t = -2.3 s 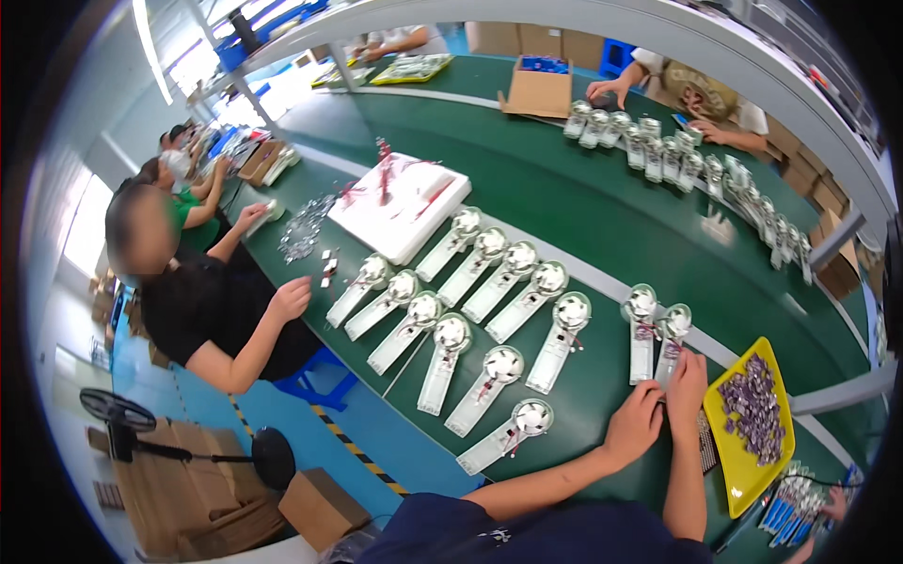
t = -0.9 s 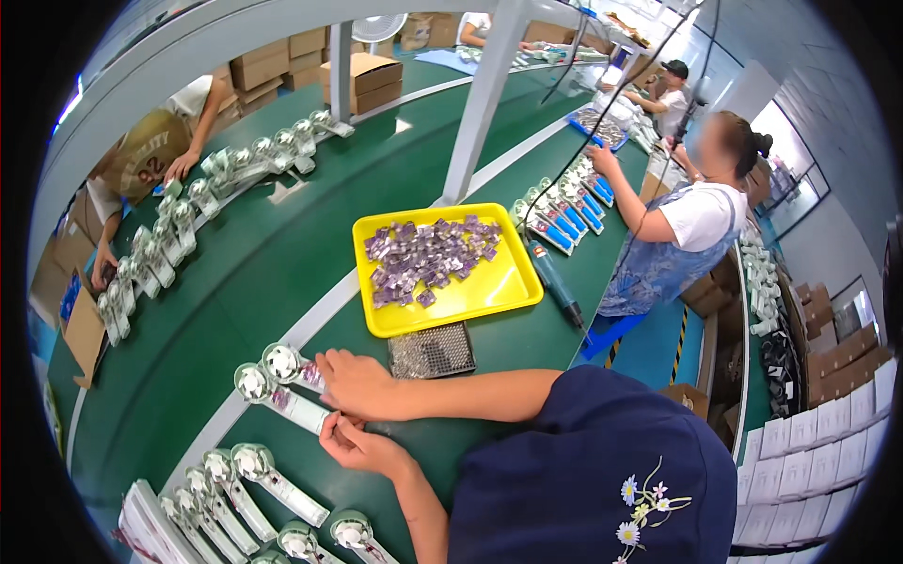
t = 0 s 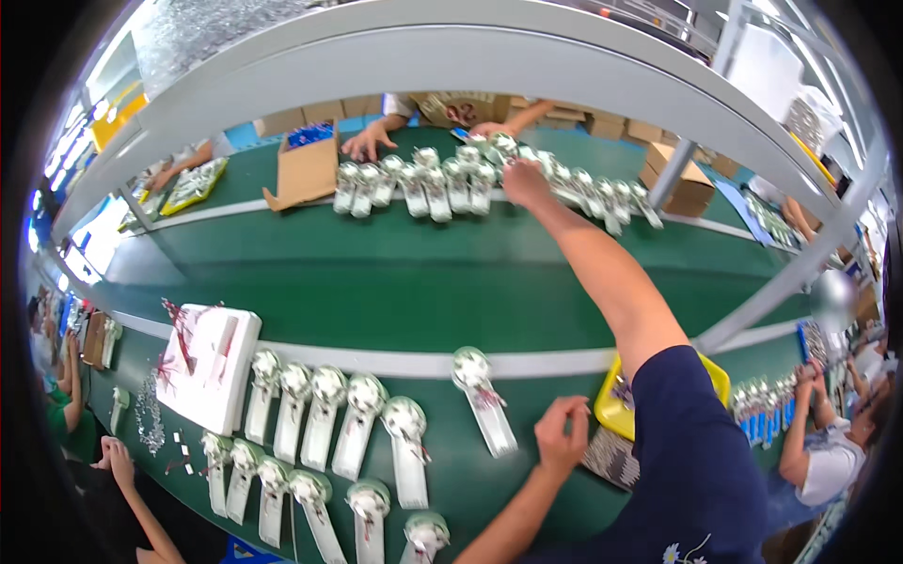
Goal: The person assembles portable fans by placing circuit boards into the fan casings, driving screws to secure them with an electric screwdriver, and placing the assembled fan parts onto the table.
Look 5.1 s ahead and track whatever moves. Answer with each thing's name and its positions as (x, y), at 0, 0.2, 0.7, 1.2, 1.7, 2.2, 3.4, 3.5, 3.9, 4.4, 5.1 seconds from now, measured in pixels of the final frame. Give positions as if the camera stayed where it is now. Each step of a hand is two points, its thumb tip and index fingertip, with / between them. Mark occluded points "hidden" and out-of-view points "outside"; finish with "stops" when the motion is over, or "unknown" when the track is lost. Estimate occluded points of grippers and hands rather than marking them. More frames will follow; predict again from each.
pale green fan casing: (484, 399) (484, 399) (484, 399) (484, 399) (479, 392) (474, 396) (598, 163) (578, 157) (570, 162) hidden hidden
left hand: (572, 406)/(577, 403) (576, 413)/(576, 409) (571, 425)/(570, 418) (597, 427)/(600, 420) (568, 411)/(572, 407) (568, 408)/(570, 404) (589, 405)/(589, 398) (594, 411)/(593, 405) (576, 417)/(579, 409) (581, 406)/(585, 396) (537, 526)/(535, 509)
right hand: (495, 172)/(509, 171) (492, 149)/(501, 156) (485, 165)/(501, 166) (519, 389)/(511, 343) (488, 397)/(491, 388) (495, 403)/(494, 398) (579, 174)/(589, 177) (576, 166)/(586, 170) (566, 164)/(575, 165) (580, 158)/(597, 159) (534, 517)/(516, 498)

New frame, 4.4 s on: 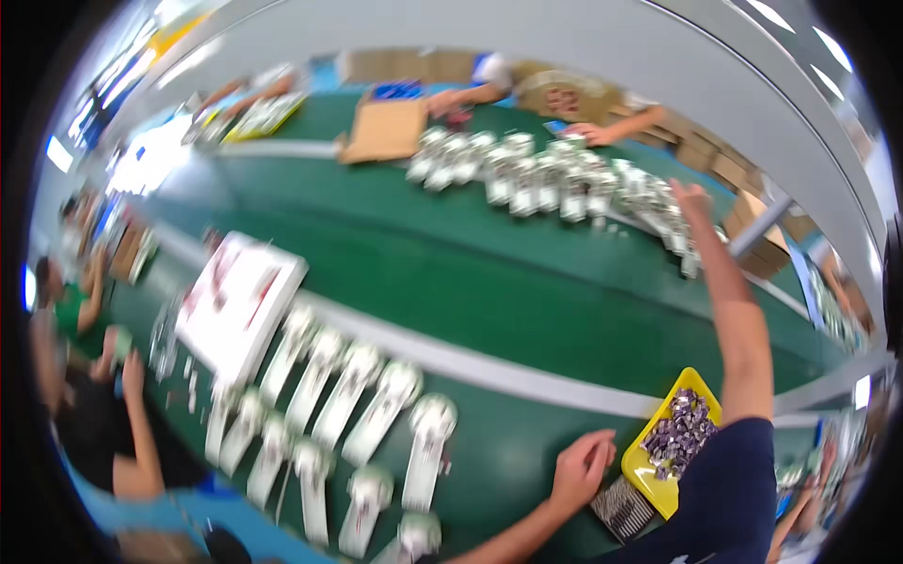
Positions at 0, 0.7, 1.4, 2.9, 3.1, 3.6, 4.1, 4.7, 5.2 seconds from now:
pale green fan casing: (406, 541) (406, 541) (404, 530) (537, 523) (541, 527) stops
small purple circuit board: hidden hidden hidden (675, 459) (662, 453) (630, 485) (582, 516) stops
left hand: (605, 442)/(611, 433) (524, 550)/(529, 533) (399, 541)/(410, 536) (509, 516)/(512, 514) (524, 520)/(525, 518) (534, 513)/(535, 509) (520, 513)/(523, 510) (518, 515)/(517, 517) (525, 508)/(526, 510)
right hand: (663, 183)/(678, 187) (527, 543)/(516, 520) (415, 537)/(417, 532) (664, 461)/(673, 441) (658, 459)/(669, 439) (628, 492)/(634, 469) (574, 527)/(578, 502) stops

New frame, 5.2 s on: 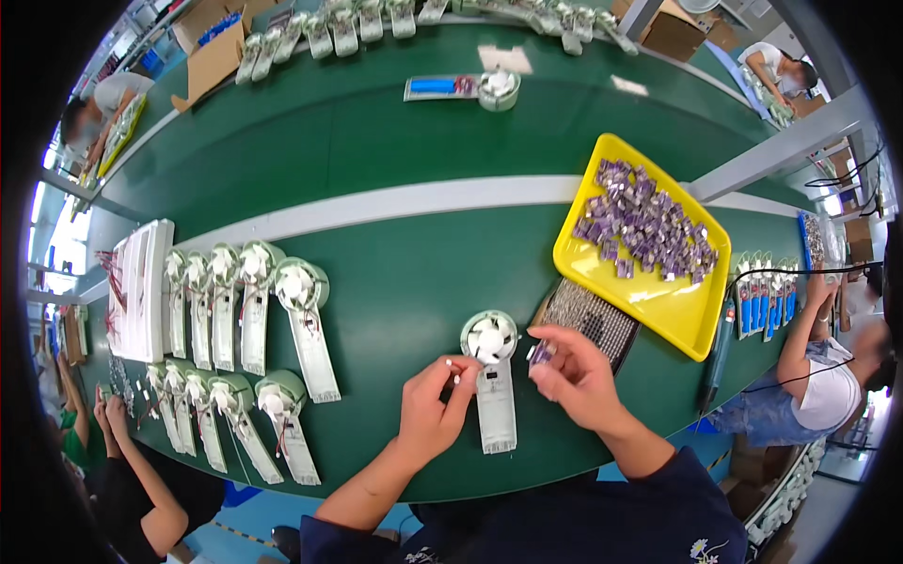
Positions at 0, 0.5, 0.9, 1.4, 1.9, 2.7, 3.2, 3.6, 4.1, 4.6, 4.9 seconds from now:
small purple circuit board: (540, 354) (536, 376) (503, 387) (499, 388) (497, 391) (498, 390) (496, 382) (494, 382) (488, 381) stops
teal electric screwdriver: (718, 350) (718, 350) (718, 350) (718, 350) (718, 350) (718, 350) (718, 350) (718, 350) (726, 341) (747, 392) (719, 406)
left hand: (467, 368)/(471, 369) (465, 371)/(470, 368) (471, 374)/(473, 369) (472, 374)/(473, 372) (475, 379)/(478, 375) (484, 392)/(486, 379) (483, 392)/(484, 382) (482, 391)/(482, 384) (478, 392)/(477, 383) (471, 392)/(472, 384) (469, 394)/(469, 386)
right hand: (533, 378)/(530, 334) (538, 393)/(525, 351) (509, 402)/(503, 373) (509, 401)/(503, 375) (506, 403)/(504, 377) (500, 401)/(501, 377) (507, 398)/(500, 373) (526, 401)/(527, 376) (718, 351)/(730, 349) (744, 433)/(774, 342) (697, 468)/(756, 370)

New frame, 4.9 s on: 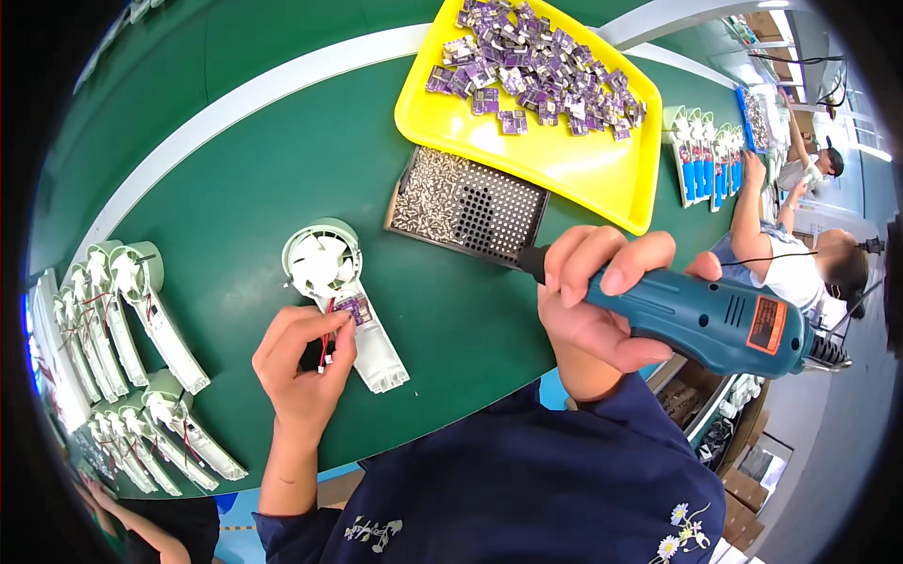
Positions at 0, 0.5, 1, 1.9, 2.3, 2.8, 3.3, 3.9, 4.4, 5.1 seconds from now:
pale green fan casing: (344, 303) (348, 303) (360, 298) (358, 298) (367, 297) (375, 292) (340, 286) (346, 274) (346, 267) (476, 25)
small purple circuit board: (353, 310) (355, 309) (364, 302) (363, 300) (370, 298) hidden hidden (347, 272) (357, 277) (489, 43)
teal electric screwdriver: (684, 310) (681, 301) (700, 313) (486, 476) (486, 385) (515, 347) (680, 249) stops
left hand: (344, 326)/(337, 318) (349, 323)/(340, 315) (357, 313)/(349, 304) (359, 312)/(348, 303) (369, 316)/(364, 302) (365, 303)/(362, 297) (331, 292)/(327, 284) (323, 286)/(324, 273) (316, 297)/(318, 285) (408, 132)/(399, 107)
right hand: (660, 398)/(735, 253) (650, 372)/(709, 228) (712, 389)/(765, 250) (473, 511)/(500, 428) (393, 405)/(404, 333) (512, 348)/(410, 359) (662, 245)/(699, 234) (577, 284)/(609, 244) (373, 329)/(326, 288) (488, 131)/(465, 45)

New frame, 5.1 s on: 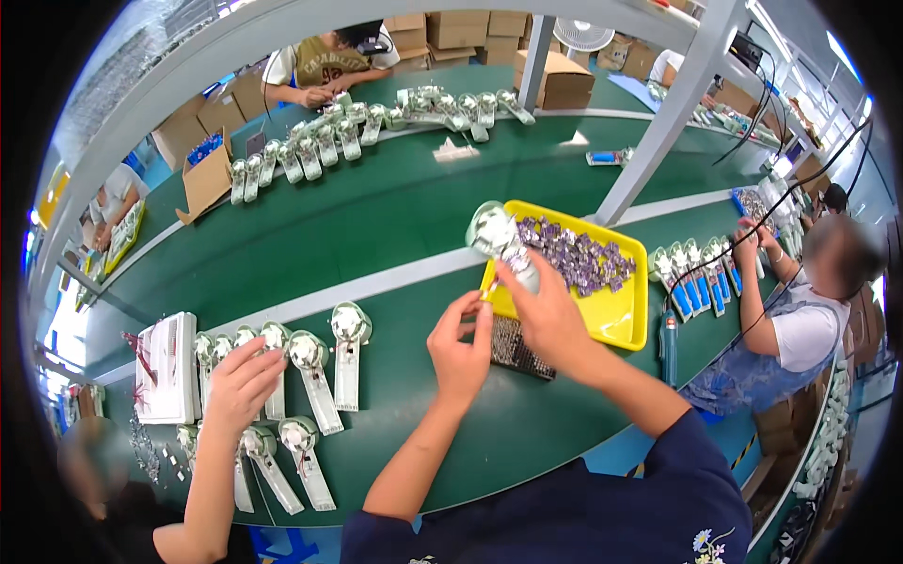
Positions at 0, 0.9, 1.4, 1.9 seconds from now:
pale green fan casing: (508, 250) (470, 83) (464, 93) hidden
left hand: (483, 306)/(478, 294) (437, 308)/(442, 303) (427, 314)/(429, 306) (420, 295)/(426, 296)
right hand: (522, 303)/(503, 262) (464, 86)/(462, 79) (457, 97)/(458, 94) (458, 111)/(461, 106)

